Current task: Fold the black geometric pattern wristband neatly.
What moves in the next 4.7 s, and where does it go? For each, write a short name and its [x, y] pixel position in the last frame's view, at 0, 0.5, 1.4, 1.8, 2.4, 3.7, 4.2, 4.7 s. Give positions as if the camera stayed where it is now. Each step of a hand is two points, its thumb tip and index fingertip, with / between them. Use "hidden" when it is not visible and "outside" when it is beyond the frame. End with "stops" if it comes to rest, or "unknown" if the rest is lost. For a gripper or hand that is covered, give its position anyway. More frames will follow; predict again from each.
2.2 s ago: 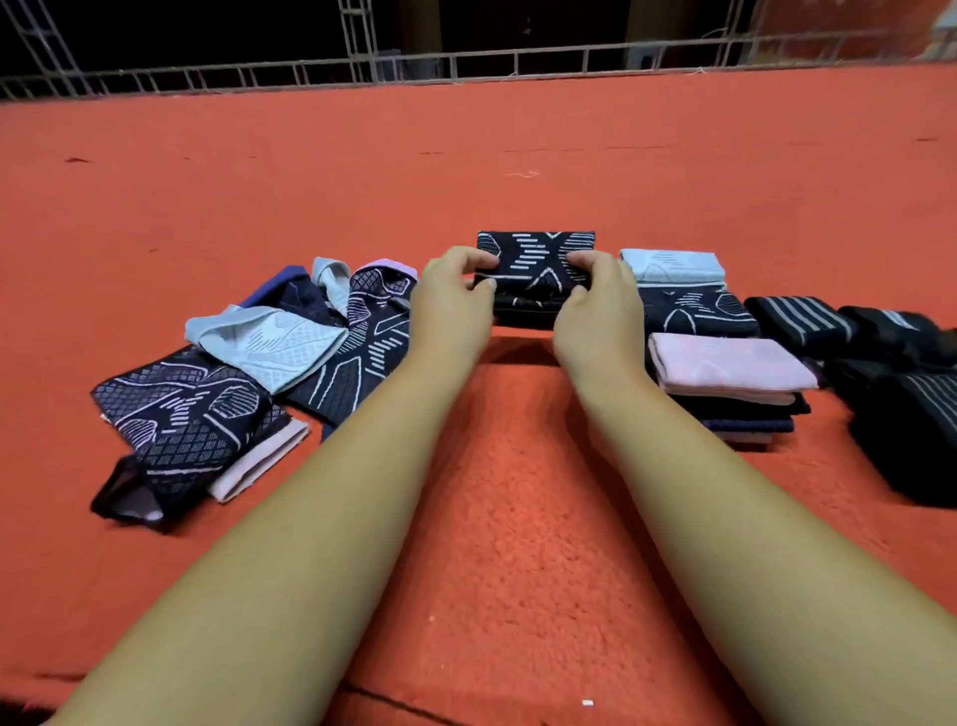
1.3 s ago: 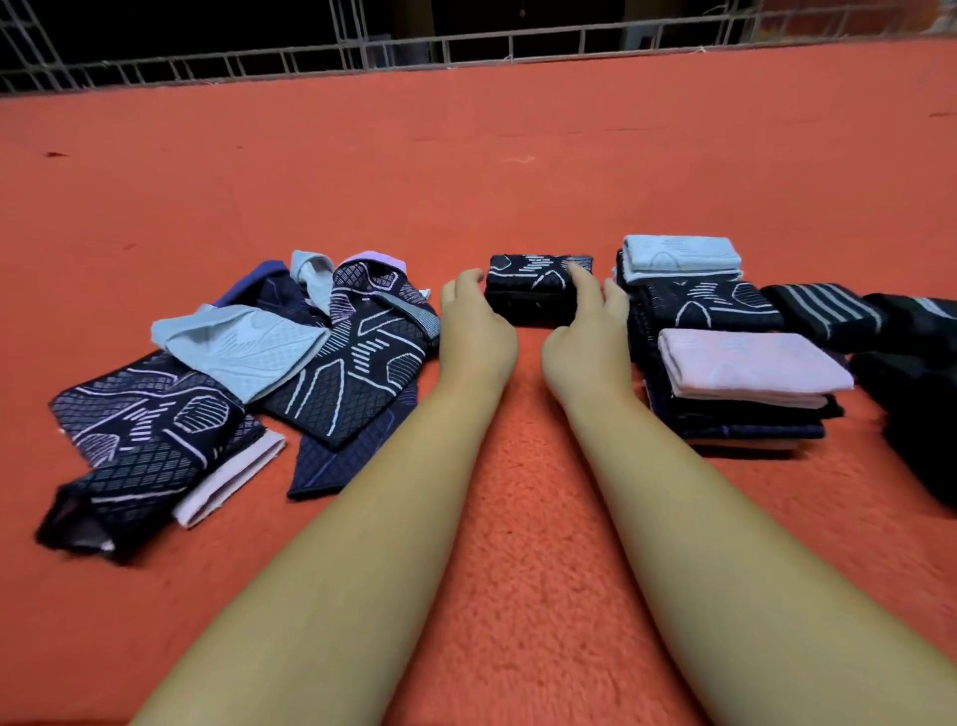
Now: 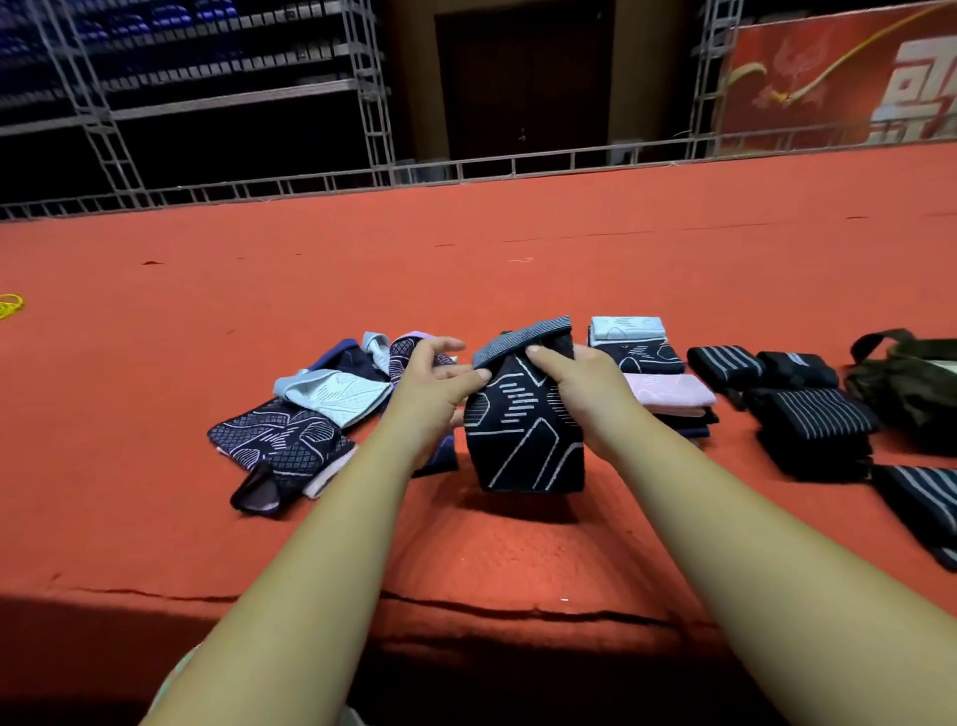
black patterned wristband with gray cuff: [523, 412] [589, 452] [549, 464] [555, 473] [555, 475] [528, 430] [536, 448] [534, 446]
left hand: [487, 375]/[470, 354] [496, 376]/[507, 375] [491, 375]/[509, 380] [511, 386]/[507, 385] [515, 382]/[519, 401] [500, 390]/[509, 388] [484, 417]/[496, 396] [502, 404]/[503, 389]
right hand: [528, 351]/[524, 360] [570, 392]/[566, 401] [565, 389]/[555, 417] [562, 401]/[558, 409] [553, 410]/[537, 394] [561, 399]/[551, 404] [569, 414]/[552, 393] [564, 399]/[547, 388]

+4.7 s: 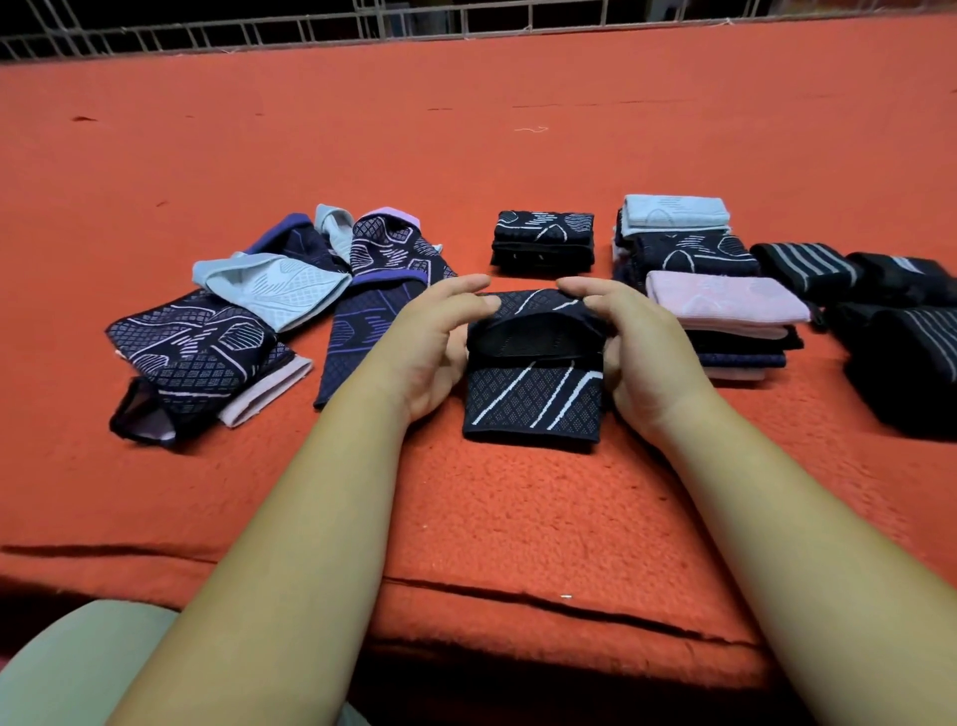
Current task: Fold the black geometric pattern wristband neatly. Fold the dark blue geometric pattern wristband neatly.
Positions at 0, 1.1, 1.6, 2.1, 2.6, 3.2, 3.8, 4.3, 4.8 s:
black patterned wristband with gray cuff: [534, 367] [533, 357] [529, 347] [529, 333] [515, 328] [521, 320] [531, 265] [534, 282] [530, 275]
left hand: [493, 308]/[496, 287] [480, 316]/[494, 286] [489, 337]/[481, 282] [492, 329]/[501, 290] [434, 298]/[484, 292] [493, 299]/[450, 292] [503, 284]/[499, 252] [497, 292]/[502, 285] [428, 303]/[451, 282]
right hand: [584, 304]/[559, 288] [567, 328]/[552, 302] [565, 328]/[575, 269] [566, 319]/[571, 301] [599, 310]/[552, 300] [558, 335]/[562, 327] [580, 293]/[567, 264] [569, 305]/[567, 286] [566, 317]/[559, 302]

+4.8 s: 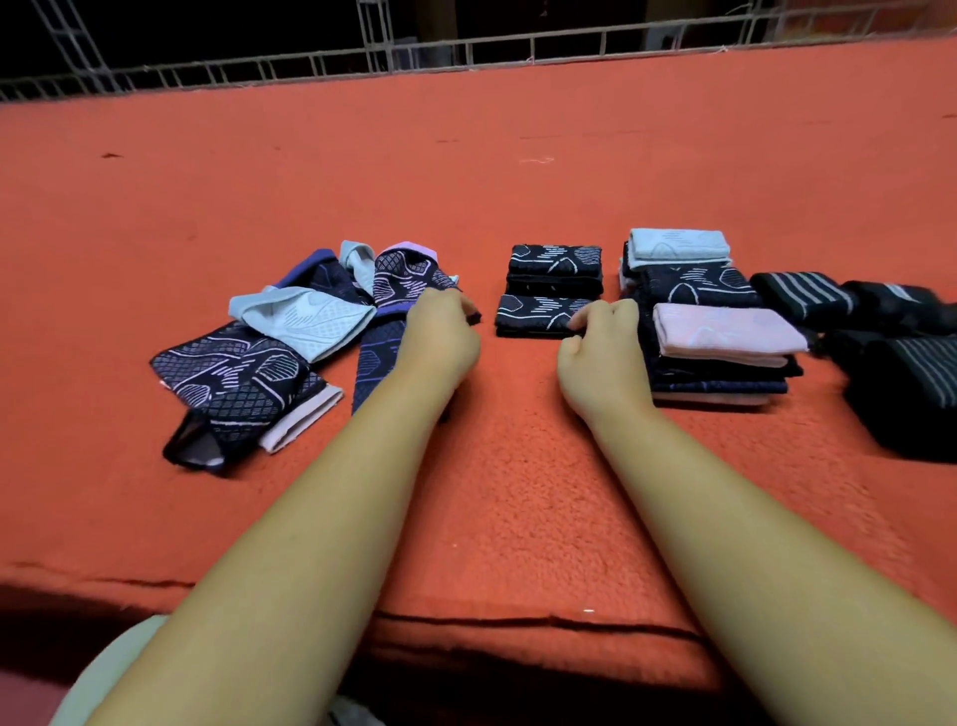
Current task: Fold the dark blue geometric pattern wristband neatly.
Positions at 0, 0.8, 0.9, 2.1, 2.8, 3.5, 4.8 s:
dark blue wristband with purple geometric pattern: [380, 356] [420, 363] [421, 362] [649, 499] [629, 474] [609, 426] [591, 421]
left hand: [448, 334]/[469, 313] [438, 295]/[427, 299] [457, 284]/[441, 292] [604, 350]/[606, 332] [568, 325]/[569, 354] [568, 365]/[573, 356] [558, 368]/[567, 359]
right hand: [578, 346]/[572, 332] [527, 356]/[520, 355] [503, 343]/[507, 338] [620, 369]/[608, 373] [628, 362]/[621, 357] [626, 364]/[613, 358] [624, 375]/[627, 331]

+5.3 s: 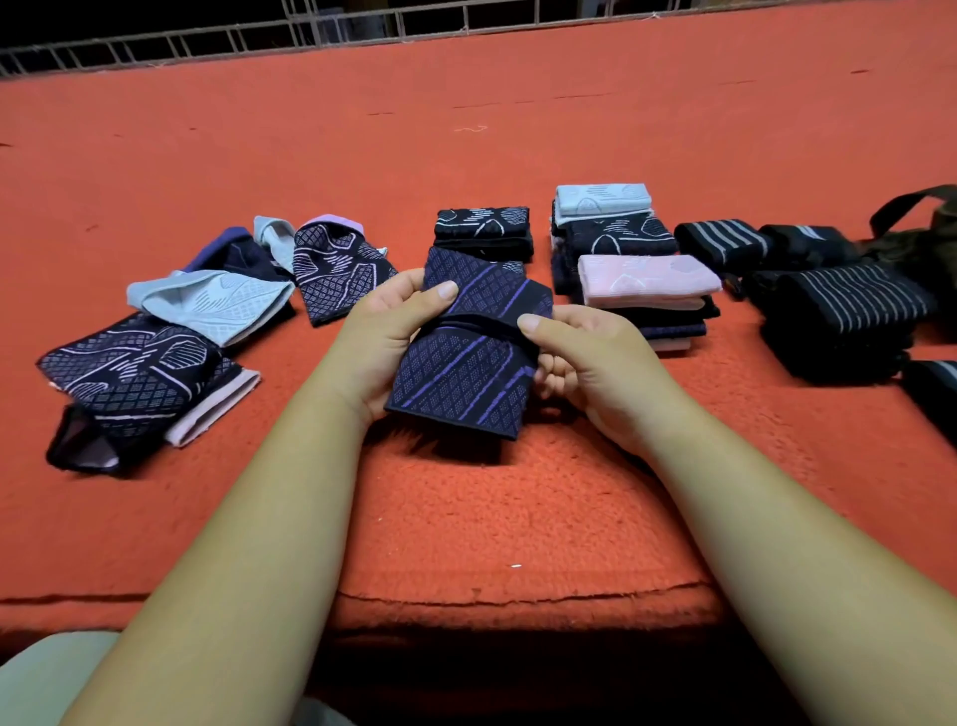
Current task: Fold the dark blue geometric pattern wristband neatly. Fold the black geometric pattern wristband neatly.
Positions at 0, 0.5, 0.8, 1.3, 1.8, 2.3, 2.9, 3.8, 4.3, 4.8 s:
dark blue wristband with purple geometric pattern: [471, 341] [490, 339] [481, 340] [475, 341] [435, 265] [447, 253] stops
black wristband with pink pattern and cuff: [338, 269] [338, 269] [338, 269] [338, 269] [338, 269] [338, 269] [341, 257] [396, 395] [450, 397] [463, 393]
left hand: [456, 295]/[458, 290] [469, 344]/[479, 306] [417, 339]/[456, 300] [460, 341]/[473, 324] [432, 288]/[431, 277] [436, 278]/[439, 262] [362, 301]/[367, 294] [391, 415]/[400, 409] [397, 354]/[396, 342] [379, 305]/[392, 309]
right hand: [523, 320]/[512, 333] [534, 334]/[520, 308] [541, 351]/[505, 314] [523, 348]/[503, 307] [498, 297]/[487, 268] [502, 282]/[491, 263] [479, 286]/[480, 265] [425, 378]/[452, 390] [447, 341]/[505, 376] [466, 325]/[487, 342]

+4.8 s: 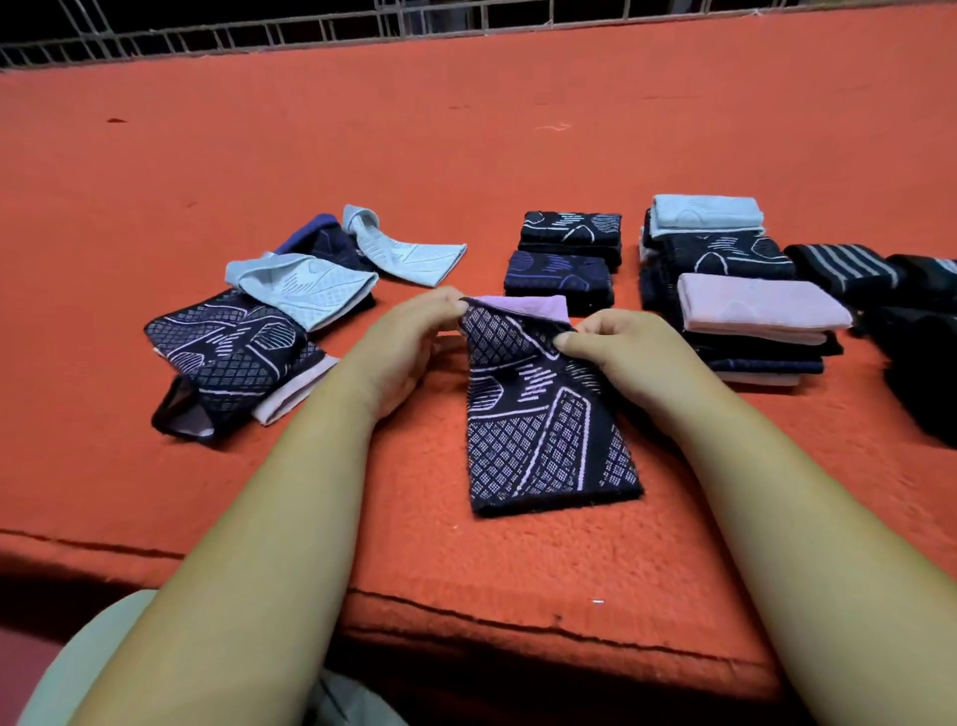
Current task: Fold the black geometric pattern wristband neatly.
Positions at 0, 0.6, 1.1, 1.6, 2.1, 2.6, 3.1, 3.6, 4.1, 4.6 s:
black wristband with pink pattern and cuff: [541, 407] [547, 408] [547, 406] [549, 399] [552, 374] [537, 368] [539, 393] [545, 384] [535, 361] [530, 324]
left hand: [471, 310]/[481, 315] [527, 324]/[551, 286] [485, 287]/[498, 292] [503, 290]/[502, 291] [515, 322]/[509, 307] [487, 325]/[496, 302] [461, 334]/[495, 322] [514, 361]/[505, 323] [497, 321]/[497, 302] [479, 337]/[495, 295]
right hand: [555, 339]/[574, 358] [542, 335]/[553, 338] [557, 341]/[540, 319] [561, 302]/[576, 314] [592, 273]/[593, 291] [582, 323]/[569, 310] [579, 324]/[567, 323] [569, 343]/[573, 303] [555, 334]/[553, 333] [578, 324]/[556, 285]

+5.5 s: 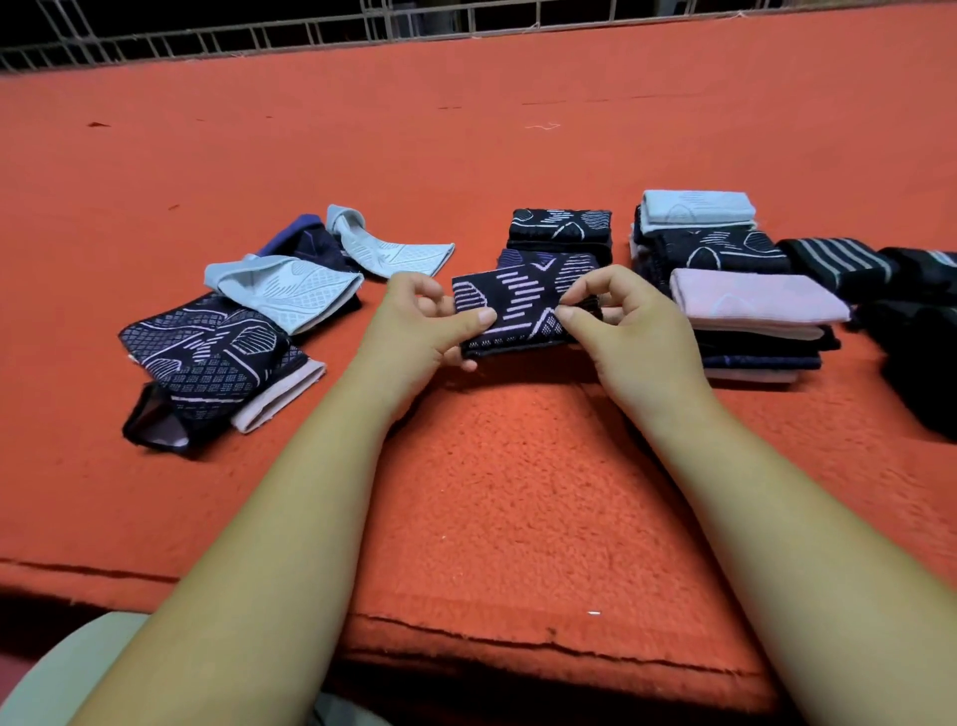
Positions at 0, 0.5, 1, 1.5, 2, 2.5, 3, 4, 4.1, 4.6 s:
black wristband with pink pattern and cuff: [523, 305] [538, 248] [544, 263] stops
black wristband with pink pattern and cuff: [211, 380] [211, 380] [211, 380] [211, 380] [211, 380] [223, 349] [413, 332] [503, 355] [501, 356] [500, 372]
left hand: [486, 319]/[447, 296] [478, 266]/[487, 244] [497, 277]/[503, 261] [502, 293]/[507, 263] [376, 349]/[401, 325] [225, 373]/[230, 369] [394, 232]/[376, 233] [463, 354]/[452, 333] [453, 351]/[451, 332] [484, 443]/[478, 416]
right hand: [562, 312]/[569, 302] [592, 282]/[577, 248] [583, 286]/[576, 262] [558, 322]/[571, 265] [523, 356]/[516, 359] [415, 388]/[401, 387] [427, 358]/[441, 272] [577, 384]/[548, 360] [576, 405]/[539, 384] [540, 390]/[553, 387]

